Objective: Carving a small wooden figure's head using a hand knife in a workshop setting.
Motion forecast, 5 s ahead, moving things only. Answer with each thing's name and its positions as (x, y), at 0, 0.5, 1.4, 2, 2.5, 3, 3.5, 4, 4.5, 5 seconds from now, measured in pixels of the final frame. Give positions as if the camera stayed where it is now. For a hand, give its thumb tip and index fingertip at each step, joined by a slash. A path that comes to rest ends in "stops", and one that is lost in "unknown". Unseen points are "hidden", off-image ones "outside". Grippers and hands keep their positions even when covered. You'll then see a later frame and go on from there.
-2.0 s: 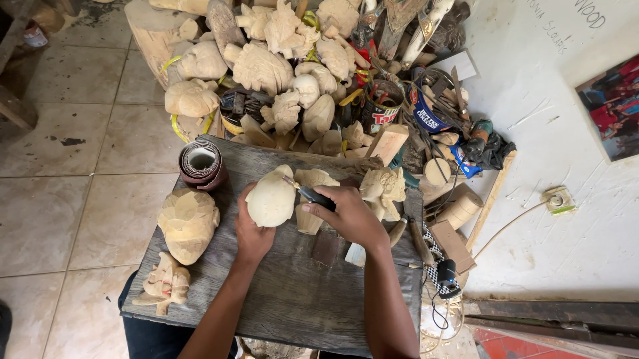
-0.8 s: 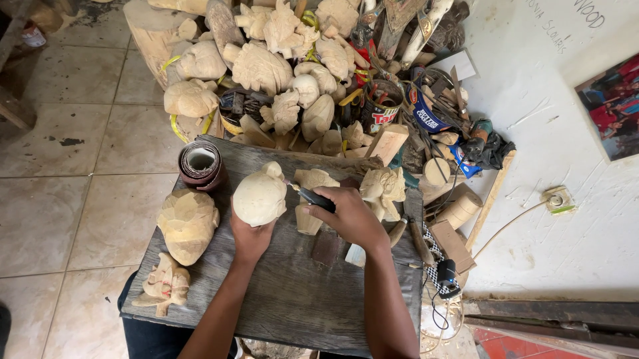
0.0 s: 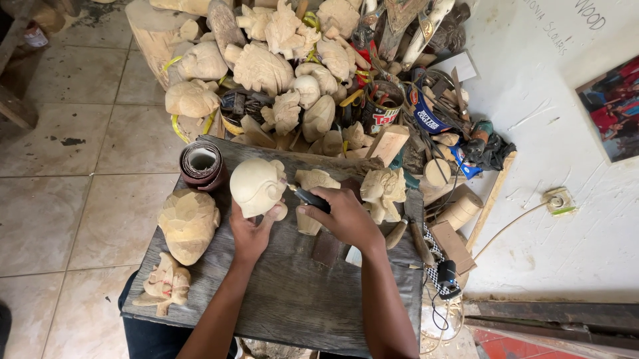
left hand: (276, 205)/(256, 186) (276, 205)/(256, 184) (275, 203)/(261, 188) (271, 202)/(262, 190) (267, 202)/(262, 191) (266, 202)/(260, 190) (260, 200)/(254, 189) (261, 196)/(260, 189) (266, 201)/(260, 184) (270, 202)/(235, 178)
right hand: (302, 206)/(302, 201) (297, 213)/(295, 205) (298, 214)/(295, 205) (300, 210)/(299, 201) (299, 210)/(298, 204) (299, 207)/(301, 207) (299, 209)/(299, 205) (298, 218)/(297, 206) (299, 203)/(298, 195) (293, 209)/(290, 196)

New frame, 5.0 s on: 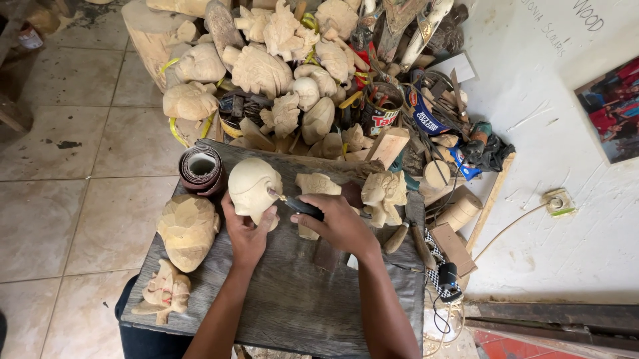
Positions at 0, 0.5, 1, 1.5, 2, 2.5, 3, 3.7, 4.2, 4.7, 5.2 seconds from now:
smooth pale carved wooden head: (255, 187) (260, 188) (261, 188) (259, 191) (267, 193) (267, 191) (265, 189) (261, 190) (264, 190) (267, 190) (270, 191)
left hand: (270, 207)/(235, 183) (277, 208)/(237, 182) (281, 208)/(237, 182) (276, 209)/(236, 183) (280, 211)/(244, 183) (283, 209)/(244, 181) (282, 207)/(242, 181) (280, 207)/(236, 184) (279, 209)/(239, 186) stops
right hand: (294, 215)/(291, 201) (297, 216)/(294, 203) (300, 212)/(295, 198) (302, 215)/(297, 201) (295, 213)/(291, 200) (296, 210)/(297, 203) (295, 217)/(298, 218) (292, 214)/(294, 209) (290, 210)/(294, 210) (295, 226)/(300, 218) (310, 217)/(311, 213)

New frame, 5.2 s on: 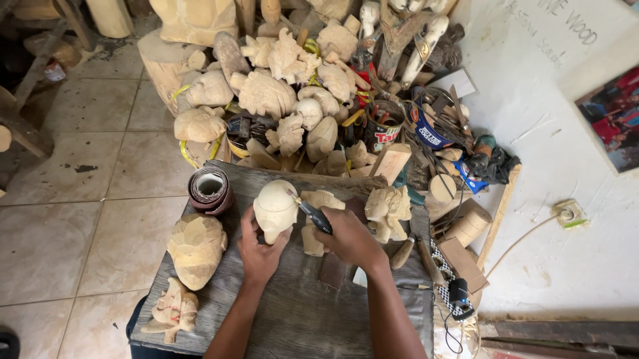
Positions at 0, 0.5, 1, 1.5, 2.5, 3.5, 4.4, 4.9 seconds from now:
smooth pale carved wooden head: (276, 208) (272, 208) (267, 208) (264, 207) (267, 198) stops
left hand: (288, 229)/(253, 203) (283, 231)/(266, 211) (283, 229)/(251, 208) (281, 228)/(243, 204) (264, 220)/(246, 198) (262, 224)/(246, 195) stops
right hand: (314, 233)/(315, 230) (313, 234)/(316, 225) (320, 234)/(320, 210) (325, 233)/(318, 202) (332, 235)/(321, 211) (330, 235)/(317, 210) stops

